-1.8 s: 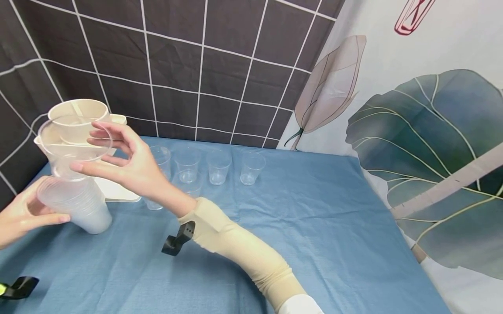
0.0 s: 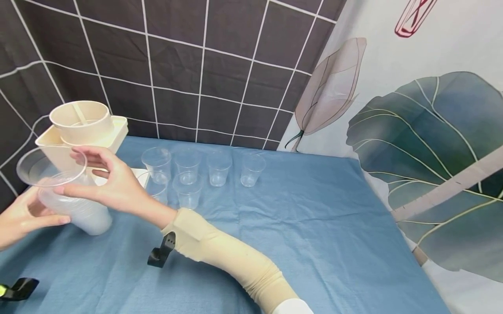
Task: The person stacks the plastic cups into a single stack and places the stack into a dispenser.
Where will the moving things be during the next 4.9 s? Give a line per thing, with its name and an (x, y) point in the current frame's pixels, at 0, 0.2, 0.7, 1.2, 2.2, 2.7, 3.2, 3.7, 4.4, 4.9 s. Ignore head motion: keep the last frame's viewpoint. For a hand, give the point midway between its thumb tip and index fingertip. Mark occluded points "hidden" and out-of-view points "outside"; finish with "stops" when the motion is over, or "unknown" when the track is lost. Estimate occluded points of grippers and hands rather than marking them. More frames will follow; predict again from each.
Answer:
clear plastic cup: (57, 177) (57, 181) (60, 186) (64, 190) (68, 193) stops
right hand: (68, 169) (68, 173) (70, 177) (72, 181) (76, 183) (76, 183) (78, 184) (93, 181) (132, 176) (153, 173)

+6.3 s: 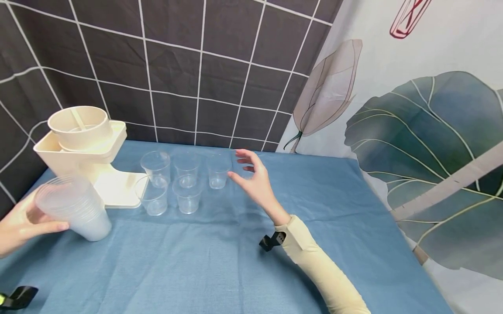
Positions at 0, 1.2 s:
right hand: (235, 161) (264, 162)

